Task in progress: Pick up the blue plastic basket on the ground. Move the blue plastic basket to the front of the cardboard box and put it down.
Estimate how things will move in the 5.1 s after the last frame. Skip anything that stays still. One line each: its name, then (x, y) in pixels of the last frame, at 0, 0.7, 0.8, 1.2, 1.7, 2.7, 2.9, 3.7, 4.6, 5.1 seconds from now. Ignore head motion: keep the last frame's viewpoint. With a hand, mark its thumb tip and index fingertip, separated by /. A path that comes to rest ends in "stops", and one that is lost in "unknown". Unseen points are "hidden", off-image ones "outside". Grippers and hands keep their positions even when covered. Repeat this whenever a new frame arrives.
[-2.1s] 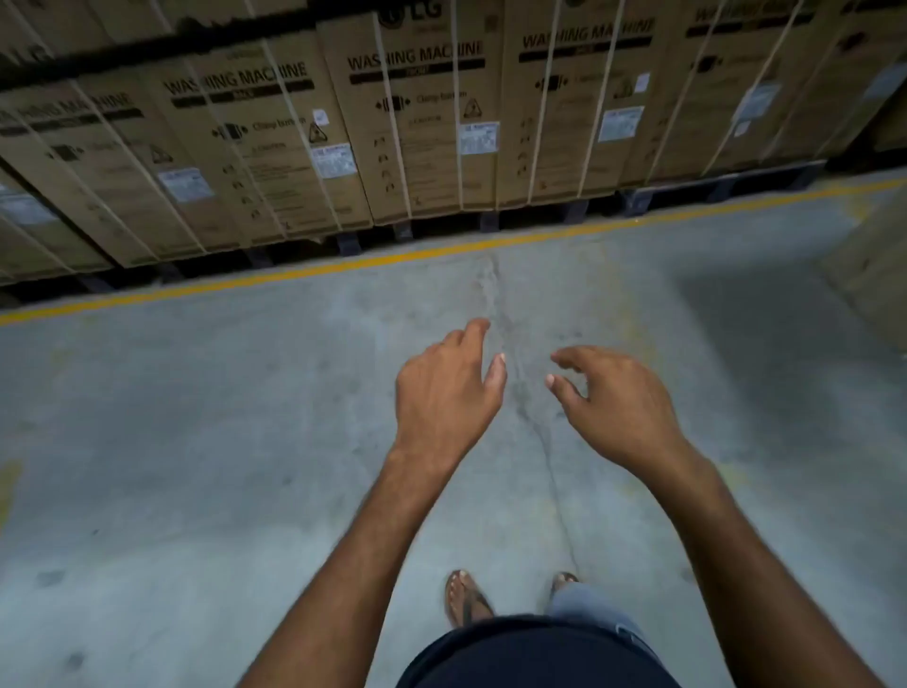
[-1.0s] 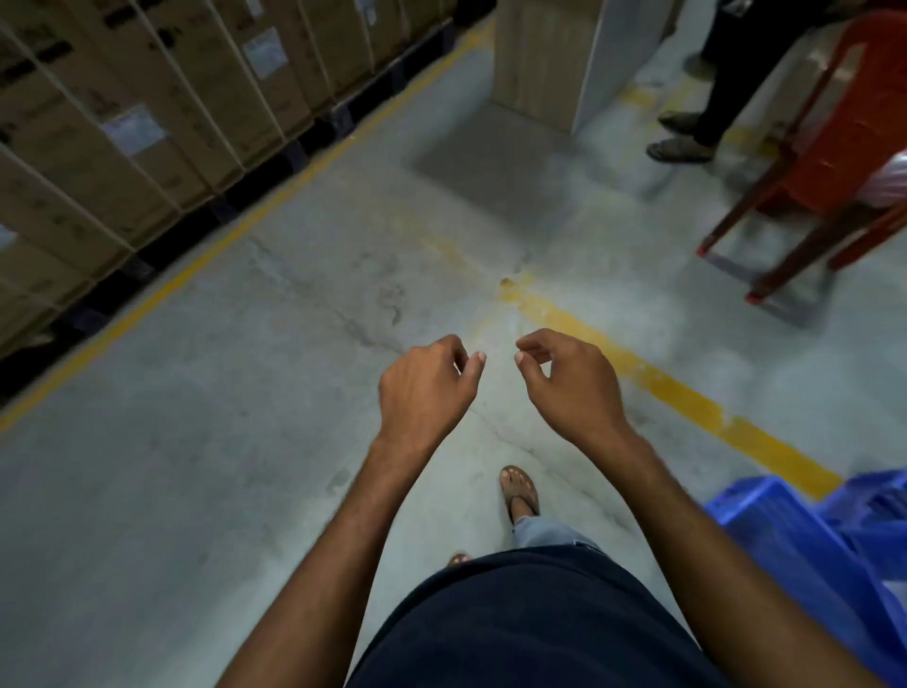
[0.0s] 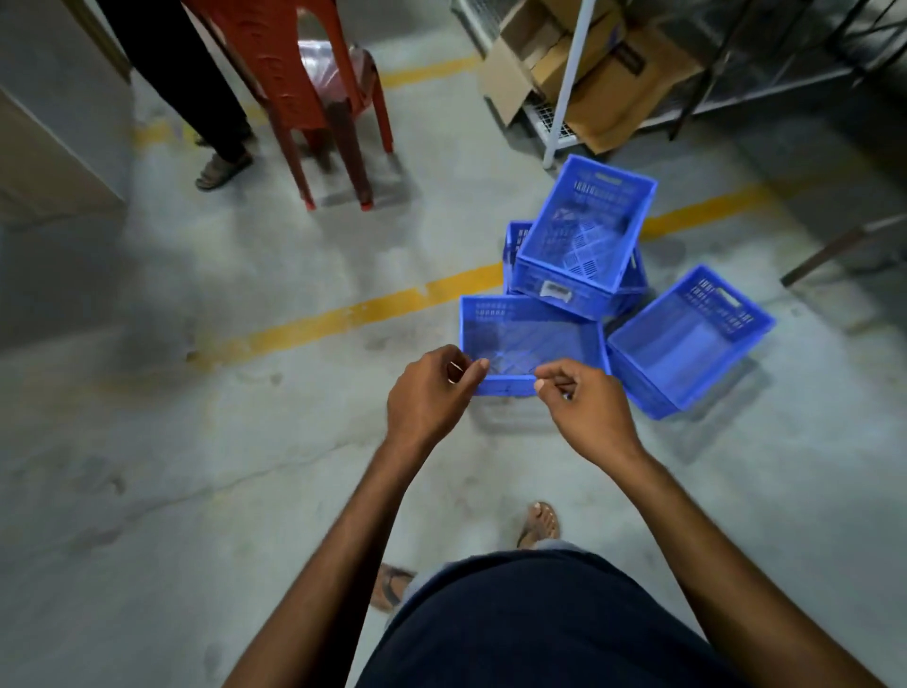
blue plastic basket with lattice bottom: (585, 236) (585, 236) (585, 236) (585, 236) (585, 228) (531, 247) (532, 253) (550, 253) (550, 249) (491, 290)
left hand: (495, 355)/(473, 374) (617, 291)/(606, 296) (619, 276)/(610, 284) (593, 255)/(588, 262) (593, 272)/(574, 277) (499, 271)/(478, 257) (494, 238)/(484, 252) (484, 213)/(485, 235) (444, 173)/(458, 204) (363, 250)/(392, 286)
right hand: (545, 379)/(542, 373) (648, 295)/(644, 291) (650, 279)/(647, 277) (632, 255)/(631, 253) (612, 273)/(620, 276) (608, 231)/(619, 205) (599, 209)/(617, 208) (619, 194)/(620, 205) (645, 179)/(660, 168) (589, 194)/(609, 182)

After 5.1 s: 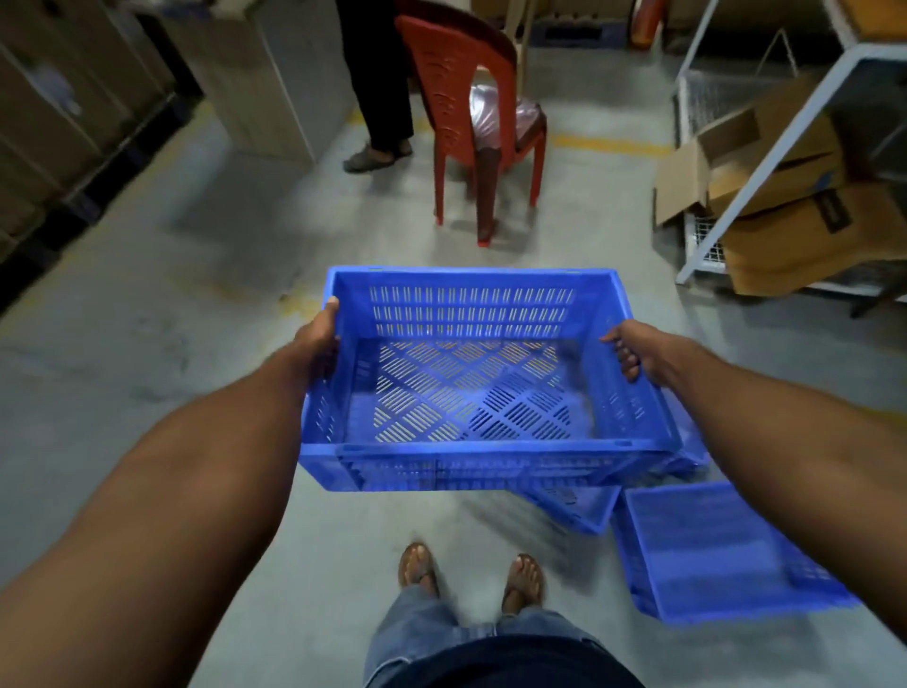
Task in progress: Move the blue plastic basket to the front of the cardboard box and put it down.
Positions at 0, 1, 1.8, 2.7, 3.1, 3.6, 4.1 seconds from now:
blue plastic basket with lattice bottom: (482, 380) (174, 394) outside outside outside (23, 401) (19, 402)
left hand: (334, 296)/(340, 337) outside outside outside outside outside outside
right hand: (605, 343)/(623, 342) (191, 315)/(217, 317) outside outside outside outside outside

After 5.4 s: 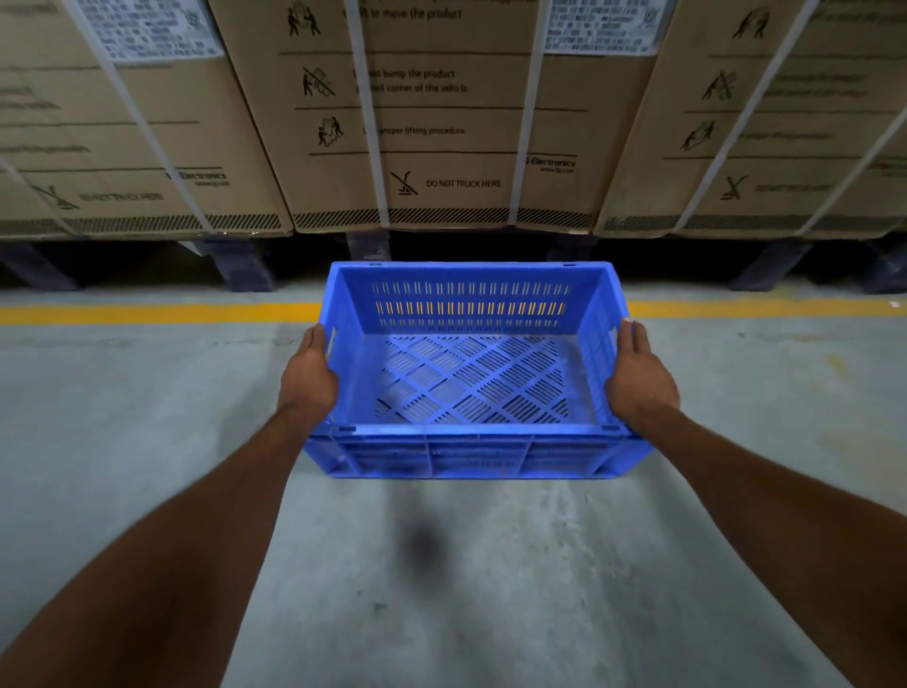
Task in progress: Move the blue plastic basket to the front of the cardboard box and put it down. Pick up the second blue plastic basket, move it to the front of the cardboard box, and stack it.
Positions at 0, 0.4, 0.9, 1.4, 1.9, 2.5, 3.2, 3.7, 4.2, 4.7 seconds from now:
left hand: (319, 369)/(316, 327) (324, 344)/(306, 313) unknown
right hand: (618, 377)/(631, 325) (628, 358)/(631, 322) unknown

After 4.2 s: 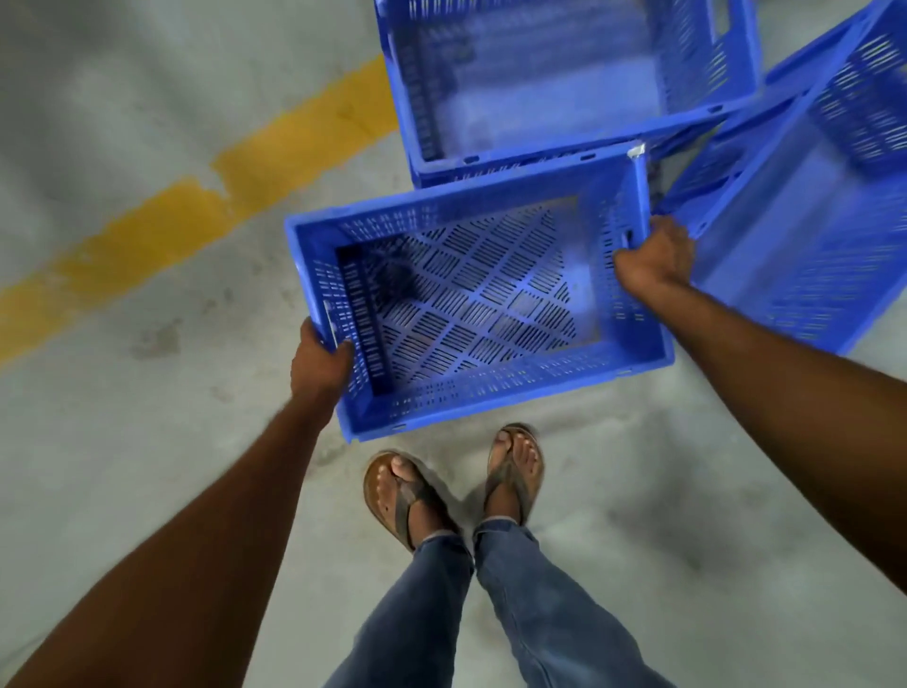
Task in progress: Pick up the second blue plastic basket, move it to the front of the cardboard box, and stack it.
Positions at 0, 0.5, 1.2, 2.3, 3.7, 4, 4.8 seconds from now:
blue plastic basket with lattice bottom and white corner mark: (482, 292) (453, 314) outside hidden outside outside outside
left hand: (349, 344)/(320, 330) (244, 299)/(254, 338) unknown
right hand: (623, 255)/(651, 236) (614, 268)/(622, 270) unknown

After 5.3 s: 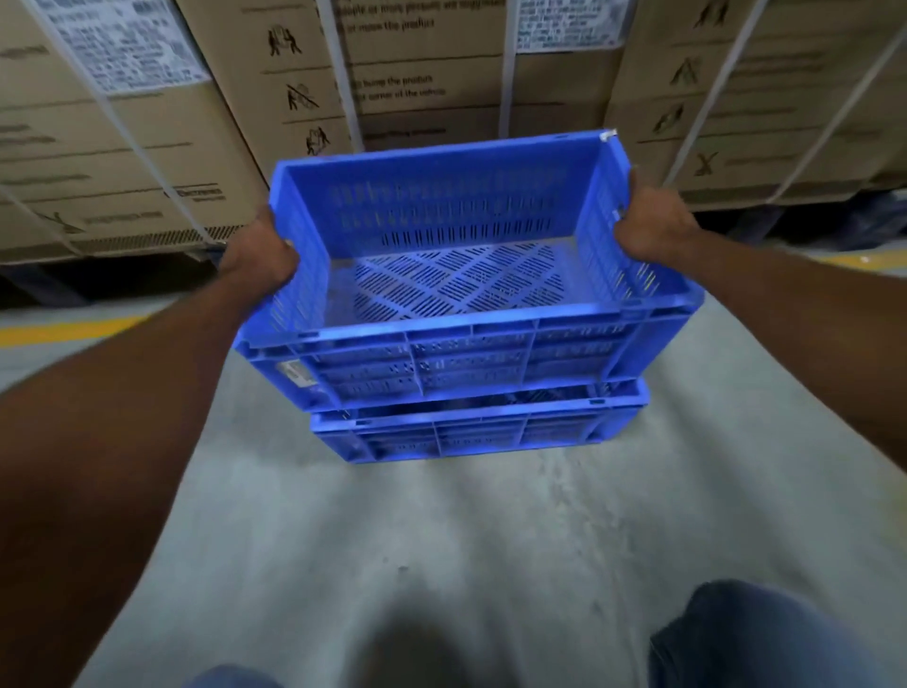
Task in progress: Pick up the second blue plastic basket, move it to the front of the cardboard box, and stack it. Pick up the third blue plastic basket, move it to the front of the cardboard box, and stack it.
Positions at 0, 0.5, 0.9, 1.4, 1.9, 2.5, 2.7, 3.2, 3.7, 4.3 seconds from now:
blue plastic basket with lattice bottom and white corner mark: (461, 277) (474, 291) (467, 295) (467, 295) (467, 295) (467, 295) (467, 295) (467, 295) hidden hidden
left hand: (286, 241)/(267, 221) (295, 264)/(267, 231) (421, 303)/(407, 324) (404, 304)/(392, 315) unknown
right hand: (625, 218)/(642, 173) (639, 252)/(660, 199) (531, 289)/(561, 322) (542, 305)/(554, 328) outside unknown

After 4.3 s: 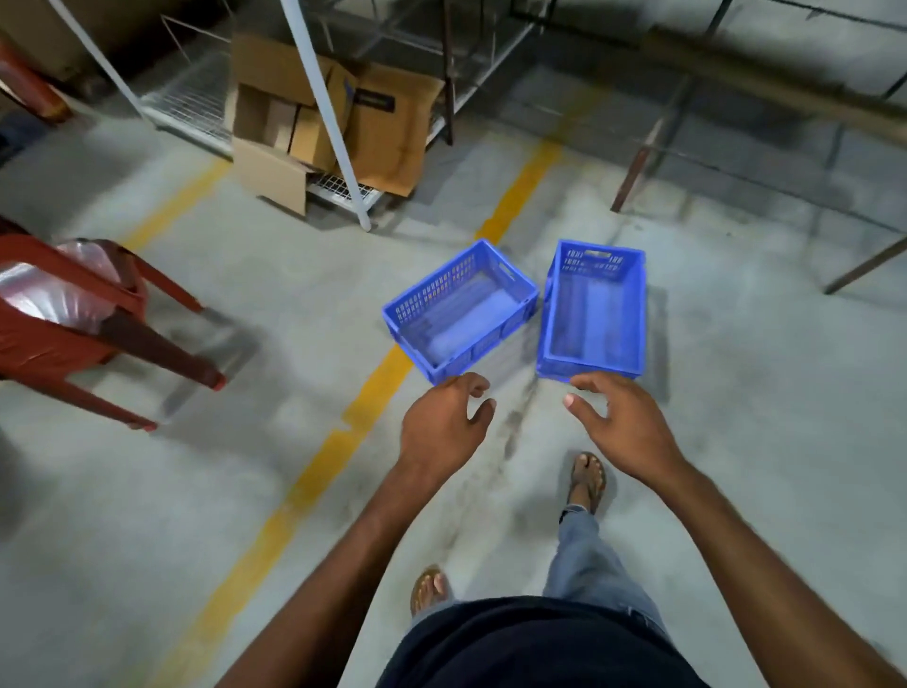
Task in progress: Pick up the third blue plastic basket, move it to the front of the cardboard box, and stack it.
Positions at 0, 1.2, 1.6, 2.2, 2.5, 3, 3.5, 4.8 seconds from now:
blue plastic basket with solid bottom: (594, 312) (594, 312) (594, 312) (593, 319) (597, 335) (632, 322) (676, 303) outside
left hand: (490, 399)/(486, 385) (624, 265)/(617, 264) (613, 327)/(599, 342) (580, 348)/(575, 357) (568, 376)/(578, 377) (575, 375)/(599, 374) (668, 386)/(669, 418) outside
right hand: (569, 397)/(571, 385) (679, 233)/(668, 231) (631, 263)/(621, 255) (595, 263)/(598, 250) (607, 269)/(611, 277) (633, 231)/(643, 248) (653, 189)/(663, 204) (294, 682)/(332, 645)

